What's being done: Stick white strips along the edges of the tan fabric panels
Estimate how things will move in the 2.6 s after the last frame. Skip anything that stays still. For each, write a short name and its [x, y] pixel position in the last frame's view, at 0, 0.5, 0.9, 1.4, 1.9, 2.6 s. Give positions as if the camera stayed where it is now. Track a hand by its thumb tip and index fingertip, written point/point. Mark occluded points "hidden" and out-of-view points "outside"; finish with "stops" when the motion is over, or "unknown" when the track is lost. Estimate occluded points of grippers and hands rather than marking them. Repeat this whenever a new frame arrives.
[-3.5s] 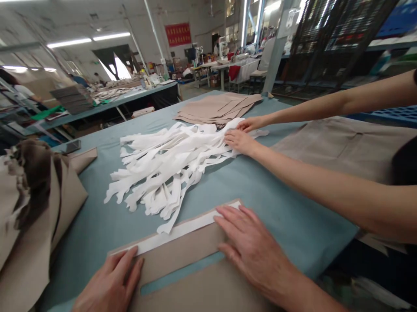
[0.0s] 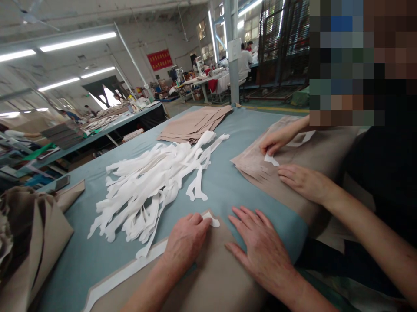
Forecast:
white fabric strip with curved end: [150, 256] [166, 248] [161, 254] [148, 257] [148, 252] [152, 251]
right hand: [230, 238]/[228, 218] [230, 245]/[227, 219] [226, 245]/[227, 219] [230, 237]/[219, 220] [220, 238]/[213, 220] [222, 240]/[215, 225]

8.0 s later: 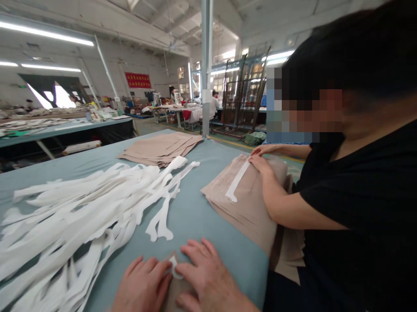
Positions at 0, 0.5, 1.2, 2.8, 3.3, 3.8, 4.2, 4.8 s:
white fabric strip with curved end: [173, 263] outside outside [175, 265] [176, 264] [176, 263] outside outside
left hand: [166, 268]/[171, 265] [166, 268]/[166, 274] [167, 267]/[166, 275] unknown
right hand: [176, 294]/[177, 270] [182, 258]/[175, 245] [181, 247]/[173, 247] [187, 289]/[175, 256] [180, 293]/[175, 257] [183, 293]/[175, 256] [186, 284]/[176, 254] [186, 282]/[175, 252]

